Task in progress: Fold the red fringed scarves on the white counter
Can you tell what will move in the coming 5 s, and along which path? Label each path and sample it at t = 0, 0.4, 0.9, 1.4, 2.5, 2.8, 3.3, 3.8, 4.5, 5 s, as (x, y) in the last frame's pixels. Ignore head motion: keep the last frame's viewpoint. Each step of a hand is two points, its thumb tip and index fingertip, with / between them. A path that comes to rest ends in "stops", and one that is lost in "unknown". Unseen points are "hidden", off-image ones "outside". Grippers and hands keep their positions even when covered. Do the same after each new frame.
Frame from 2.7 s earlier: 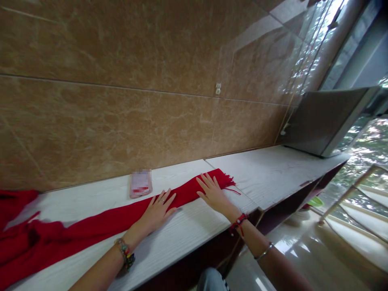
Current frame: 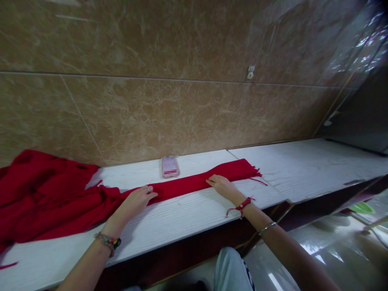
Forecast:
red fringed scarf, long strip: (169, 189) (168, 190) (160, 193) (161, 192) (162, 192) (163, 192) (166, 191) (165, 191) (166, 191) (162, 194)
crumpled red fringed scarf: (39, 185) (39, 185) (39, 185) (39, 185) (39, 185) (39, 185) (39, 185) (39, 185) (39, 185) (24, 191)
left hand: (148, 196)/(158, 196) (151, 199)/(159, 197) (144, 200)/(151, 200) (142, 204)/(149, 204) (151, 197)/(156, 194) (153, 195)/(157, 193) (157, 200)/(162, 190) (159, 201)/(161, 189) (162, 202)/(162, 191) (92, 203)/(107, 190)
right hand: (211, 183)/(206, 182) (189, 201)/(182, 188) (170, 204)/(162, 196) (174, 198)/(166, 196) (172, 204)/(164, 197) (172, 204)/(164, 198) (177, 192)/(172, 184) (174, 193)/(172, 184) (176, 196)/(173, 185) (177, 197)/(173, 187)

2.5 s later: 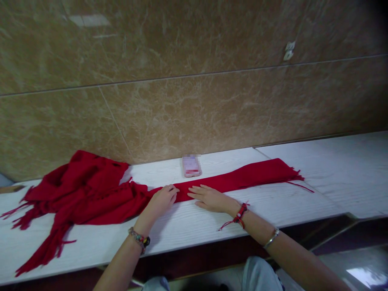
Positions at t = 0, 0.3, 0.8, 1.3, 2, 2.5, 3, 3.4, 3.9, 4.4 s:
left hand: (175, 194)/(180, 192) (177, 193)/(180, 191) (180, 198)/(185, 188) (182, 199)/(184, 188) (185, 201)/(184, 189) (125, 196)/(136, 185) (84, 186)/(93, 180) (121, 193)/(136, 179) (119, 198)/(128, 191) (123, 206)/(126, 193)
right hand: (196, 204)/(187, 195) (196, 204)/(187, 197) (200, 191)/(195, 183) (197, 193)/(194, 183) (199, 196)/(195, 184) (200, 196)/(195, 186) (200, 196)/(196, 186) (200, 196)/(196, 186) (199, 198)/(195, 186) (205, 196)/(196, 192)

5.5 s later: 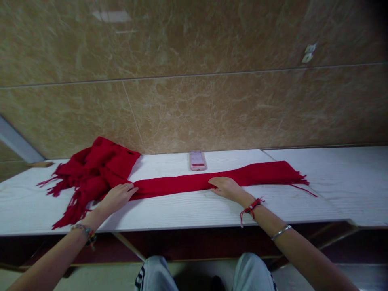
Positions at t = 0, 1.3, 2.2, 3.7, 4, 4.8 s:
left hand: (129, 193)/(139, 189) (152, 190)/(161, 190) (177, 187)/(179, 188) (192, 194)/(195, 190) (182, 193)/(177, 185) (186, 187)/(185, 178)
right hand: (211, 188)/(208, 183) (222, 184)/(218, 186) (208, 186)/(209, 187) (209, 193)/(201, 187) (209, 194)/(201, 187) (222, 184)/(225, 173)

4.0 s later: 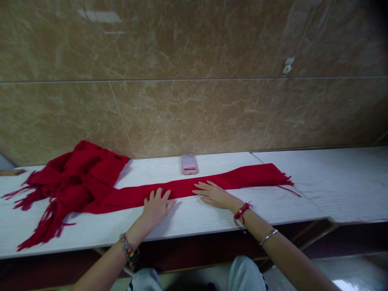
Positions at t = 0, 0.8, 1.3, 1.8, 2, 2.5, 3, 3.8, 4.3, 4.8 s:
red fringed scarf, long strip: (185, 188) (189, 187) (187, 187) (187, 186) (188, 186) (189, 186) (187, 186) (193, 186) stops
left hand: (174, 199)/(169, 191) (178, 193)/(177, 183) (176, 196)/(175, 185) (182, 193)/(181, 184) (202, 191)/(201, 181) (225, 188)/(224, 180) (199, 195)/(199, 185) (187, 193)/(194, 189) (196, 193)/(198, 190) (200, 188)/(204, 189)
right hand: (202, 199)/(193, 192) (215, 188)/(217, 177) (210, 188)/(212, 176) (217, 179)/(217, 167) (241, 176)/(240, 165) (258, 174)/(256, 164) (229, 177)/(225, 168) (210, 189)/(205, 188) (213, 185)/(207, 185) (213, 191)/(209, 186)

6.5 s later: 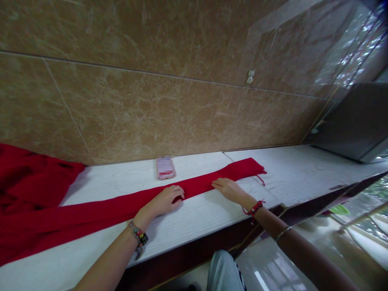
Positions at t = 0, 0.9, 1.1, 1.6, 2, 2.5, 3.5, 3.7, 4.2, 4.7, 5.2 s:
red fringed scarf, long strip: (166, 193) (165, 194) (164, 193) (165, 194) (160, 198) (159, 197) (152, 197) (151, 199) stops
left hand: (181, 200)/(185, 200) (169, 196)/(171, 189) (170, 197)/(171, 188) (170, 197)/(166, 187) (150, 207)/(142, 194) (132, 211)/(127, 198) (63, 219)/(81, 212) (36, 224)/(53, 213) (24, 228)/(47, 218) outside/(29, 237) outside/(21, 246)
right hand: (216, 189)/(209, 185) (185, 196)/(181, 184) (207, 187)/(201, 179) (179, 195)/(176, 182) (179, 195)/(176, 184) (182, 194)/(180, 183) (157, 206)/(152, 202) (158, 203)/(153, 201) (160, 197)/(153, 197) (165, 201)/(157, 202) (166, 200)/(158, 201)

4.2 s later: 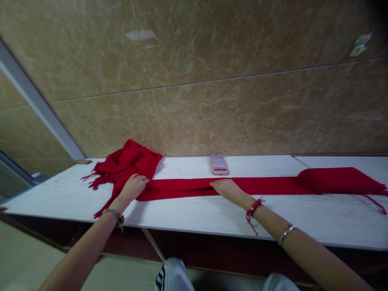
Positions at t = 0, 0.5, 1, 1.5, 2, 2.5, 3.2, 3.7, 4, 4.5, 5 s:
red fringed scarf, long strip: (207, 187) (209, 187) (208, 188) (208, 189) (211, 188) (211, 187) (219, 187) (218, 186) (219, 186) (222, 185) (223, 187)
left hand: (142, 183)/(149, 182) (133, 194)/(143, 190) (130, 197)/(141, 193) (133, 200)/(145, 196) (176, 199)/(182, 191) (188, 190)/(190, 183) (205, 190)/(207, 182) (209, 194)/(208, 184) (213, 193)/(216, 190) (219, 189)/(221, 189) (219, 195)/(220, 196)
right hand: (216, 187)/(210, 186) (220, 191)/(213, 190) (221, 190)/(213, 190) (223, 193)/(214, 192) (222, 195)/(213, 193) (219, 202)/(211, 191) (263, 189)/(258, 182) (245, 189)/(242, 179) (238, 194)/(232, 188) (239, 192)/(233, 188) (241, 194)/(239, 195)

